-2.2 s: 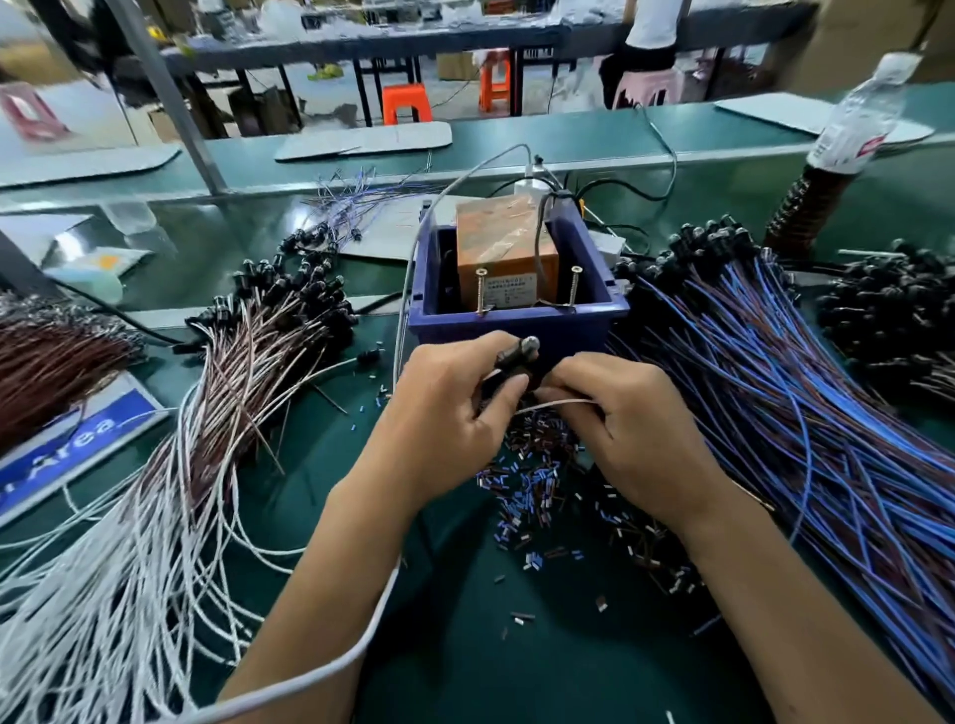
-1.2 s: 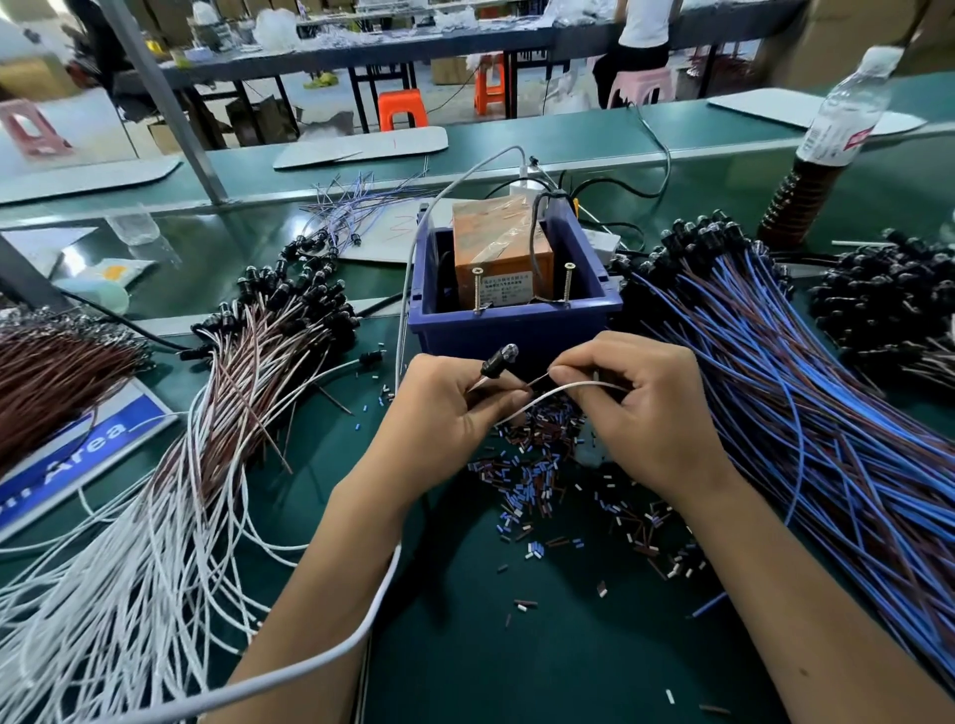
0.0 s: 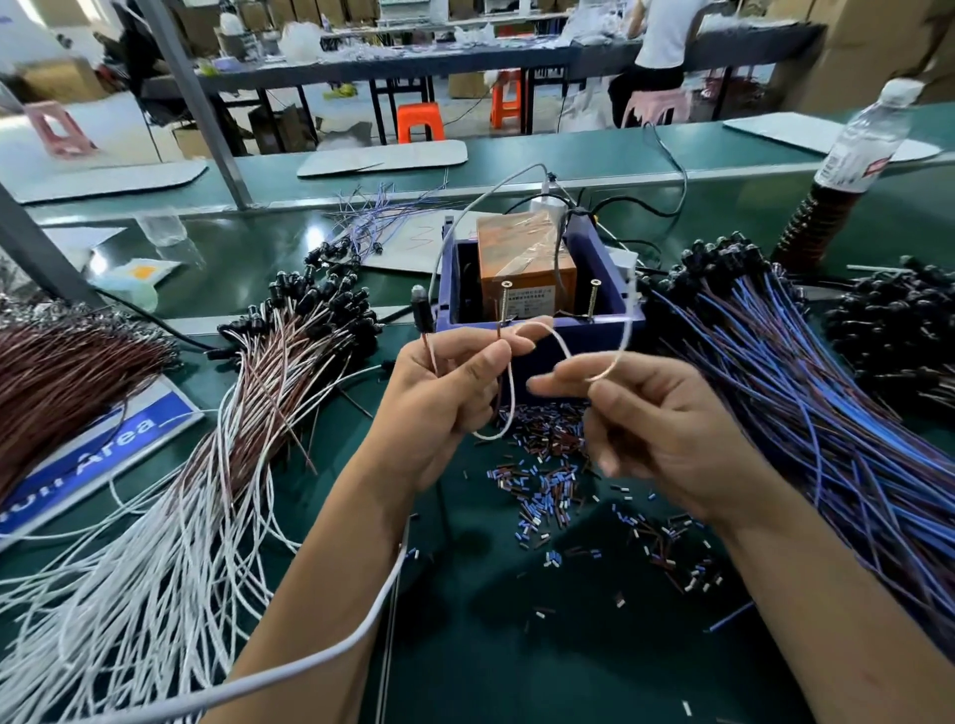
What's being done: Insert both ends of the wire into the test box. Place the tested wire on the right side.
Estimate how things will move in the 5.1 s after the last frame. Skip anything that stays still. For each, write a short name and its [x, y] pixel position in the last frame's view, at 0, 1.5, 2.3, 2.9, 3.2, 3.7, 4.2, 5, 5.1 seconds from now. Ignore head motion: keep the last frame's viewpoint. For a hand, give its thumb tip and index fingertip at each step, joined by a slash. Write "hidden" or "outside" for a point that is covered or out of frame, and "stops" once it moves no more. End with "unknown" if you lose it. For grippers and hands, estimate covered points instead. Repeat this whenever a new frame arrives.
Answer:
white and brown wire with small bulb: [510, 400] [538, 448] [542, 411] [514, 388] [513, 380] [520, 385] [522, 386] [698, 357] [815, 322]
left hand: [502, 351]/[527, 355] [540, 398]/[557, 423] [534, 362]/[552, 369] [470, 322]/[461, 331] [463, 327]/[466, 334] [478, 335]/[483, 331] [484, 335]/[495, 331] [717, 250]/[726, 255] [861, 203]/[883, 228]
right hand: [591, 382]/[561, 373] [590, 361]/[580, 384] [576, 380]/[578, 388] [603, 365]/[611, 308] [611, 365]/[620, 310] [604, 369]/[607, 311] [607, 370]/[606, 310] [816, 345]/[804, 328] [936, 342]/[953, 296]

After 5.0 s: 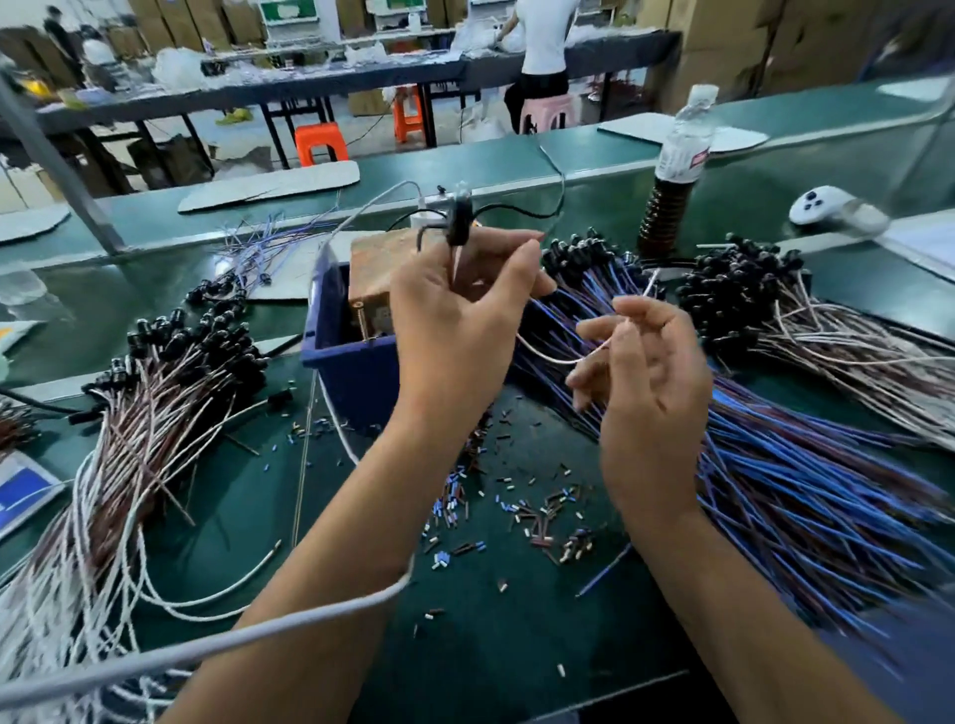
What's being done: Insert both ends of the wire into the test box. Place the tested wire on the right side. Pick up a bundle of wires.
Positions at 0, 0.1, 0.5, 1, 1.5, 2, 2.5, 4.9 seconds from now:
white and brown wire with small bulb: [531, 349] [619, 304] [817, 302] [869, 217] [891, 298] hidden hidden hidden
left hand: [524, 253]/[532, 257] [627, 201]/[647, 220] [837, 166]/[899, 233] [771, 165]/[838, 202] [856, 279]/[844, 276] [808, 294]/[791, 301] [624, 210]/[648, 220] [274, 249]/[318, 299]
right hand: [625, 324]/[613, 311] [708, 309]/[716, 269] [892, 280]/[911, 233] outside outside [817, 388]/[863, 324] [710, 364]/[705, 322] [412, 333]/[413, 348]

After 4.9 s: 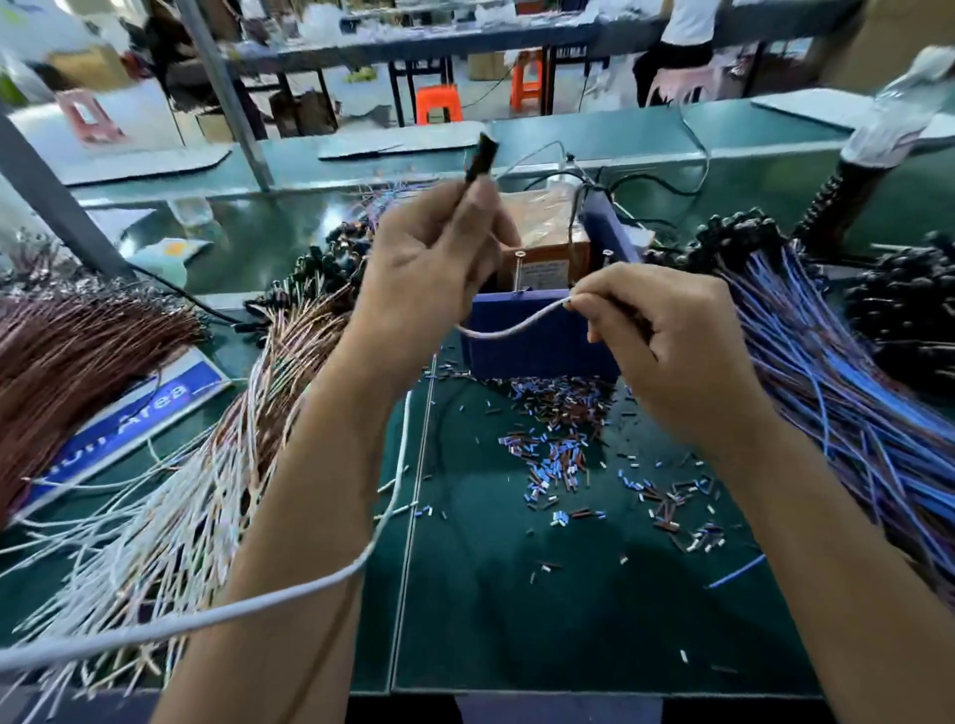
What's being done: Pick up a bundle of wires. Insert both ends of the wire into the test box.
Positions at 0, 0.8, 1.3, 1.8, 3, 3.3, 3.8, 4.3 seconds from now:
white and brown wire with small bulb: [495, 333] [575, 364] [545, 409] [547, 327] [548, 328] [541, 340] [592, 404] [594, 404]
left hand: [474, 183]/[505, 239] [581, 380]/[579, 399] [563, 357]/[571, 375] [558, 344]/[555, 363] [558, 343]/[601, 336] [560, 349]/[582, 366] [602, 407]/[621, 435] [602, 386]/[625, 409]
right hand: [581, 289]/[574, 305] [592, 332]/[587, 347] [583, 348]/[579, 347] [633, 324]/[627, 304] [565, 386]/[561, 453] [614, 329]/[573, 382] [590, 358]/[584, 389] [613, 336]/[607, 345]

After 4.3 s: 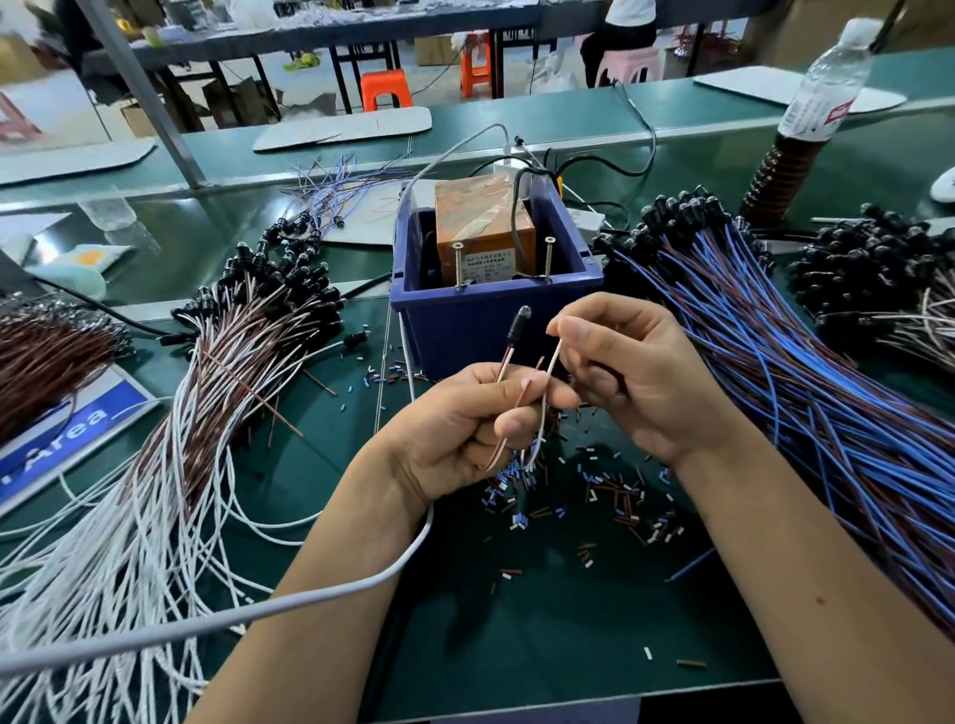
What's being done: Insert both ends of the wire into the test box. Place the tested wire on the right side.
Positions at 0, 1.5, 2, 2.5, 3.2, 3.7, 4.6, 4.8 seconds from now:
white and brown wire with small bulb: [543, 400] [503, 355] [483, 341] [482, 347] [481, 350] [487, 347] outside outside
left hand: [550, 381]/[575, 403] [473, 313]/[475, 315] [422, 294]/[423, 288] [433, 304]/[437, 295] [443, 302]/[447, 293] [443, 302]/[449, 294] outside outside
right hand: [558, 327]/[554, 336] [602, 291]/[590, 297] [582, 281]/[576, 269] [583, 289]/[568, 279] [576, 297]/[562, 276] [580, 296]/[563, 276] outside outside

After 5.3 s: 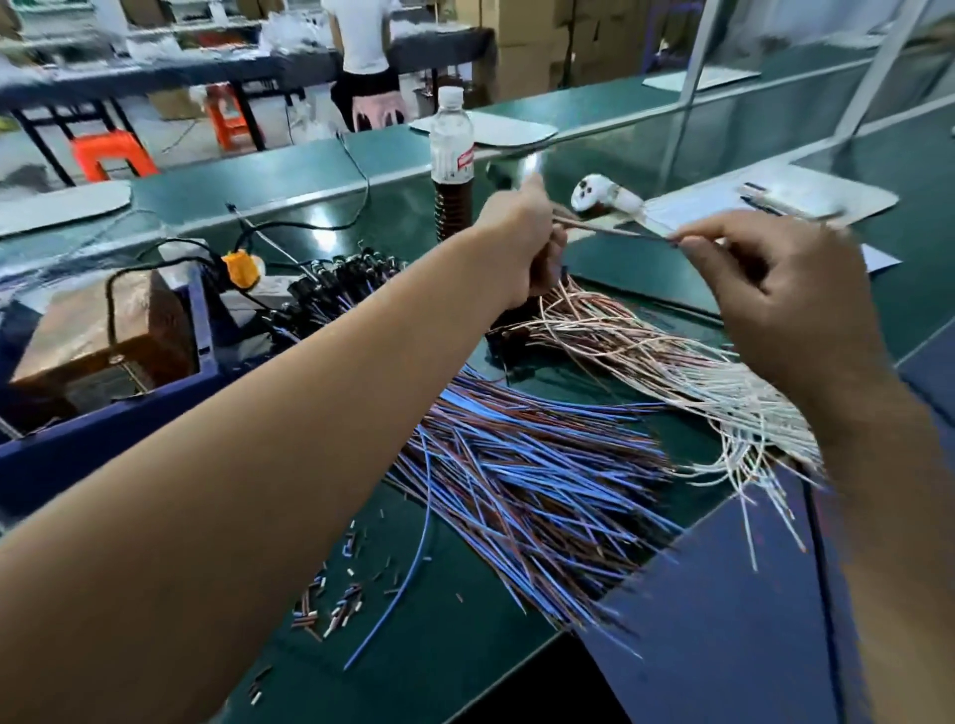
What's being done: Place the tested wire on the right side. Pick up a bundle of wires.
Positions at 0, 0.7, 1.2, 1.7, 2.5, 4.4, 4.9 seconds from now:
white and brown wire with small bulb: hidden hidden hidden hidden hidden outside [134, 479]
left hand: [532, 175]/[566, 223] [496, 268]/[503, 273] [436, 278]/[444, 282] [308, 263]/[330, 279] outside outside [138, 491]/[148, 491]
right hand: [690, 237]/[676, 239] [560, 360]/[615, 293] [588, 320]/[613, 291] [503, 306]/[565, 244] outside [14, 386]/outside [134, 449]/[136, 451]

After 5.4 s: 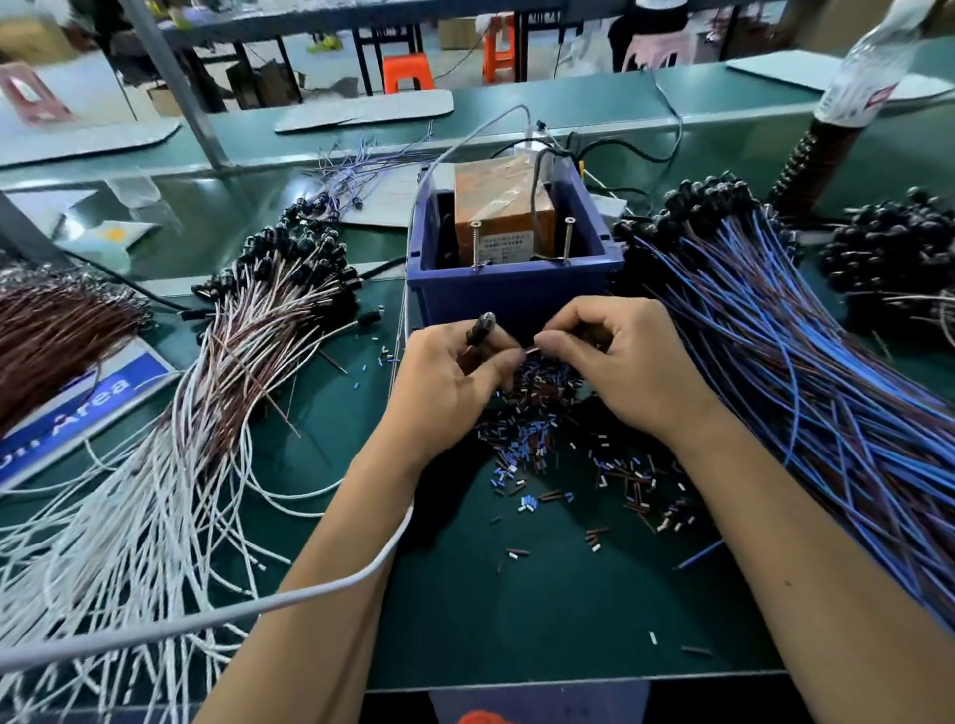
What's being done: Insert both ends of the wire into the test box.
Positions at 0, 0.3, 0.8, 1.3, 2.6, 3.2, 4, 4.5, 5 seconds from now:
white and brown wire with small bulb: [525, 352] [529, 354] [528, 356] [499, 376] [505, 422] [511, 417] [513, 448] [504, 445] [504, 442]
left hand: [514, 354]/[511, 368] [516, 358]/[513, 371] [512, 359]/[506, 375] [490, 340]/[497, 355] [506, 333]/[528, 357] [511, 324]/[523, 347] [461, 286]/[461, 289] [452, 278]/[464, 289] [453, 274]/[465, 283]
right hand: [537, 338]/[543, 346] [540, 337]/[546, 346] [540, 332]/[546, 347] [576, 338]/[577, 325] [533, 363]/[521, 371] [541, 319]/[517, 330] [610, 273]/[595, 263] [602, 273]/[584, 260] [602, 272]/[585, 261]

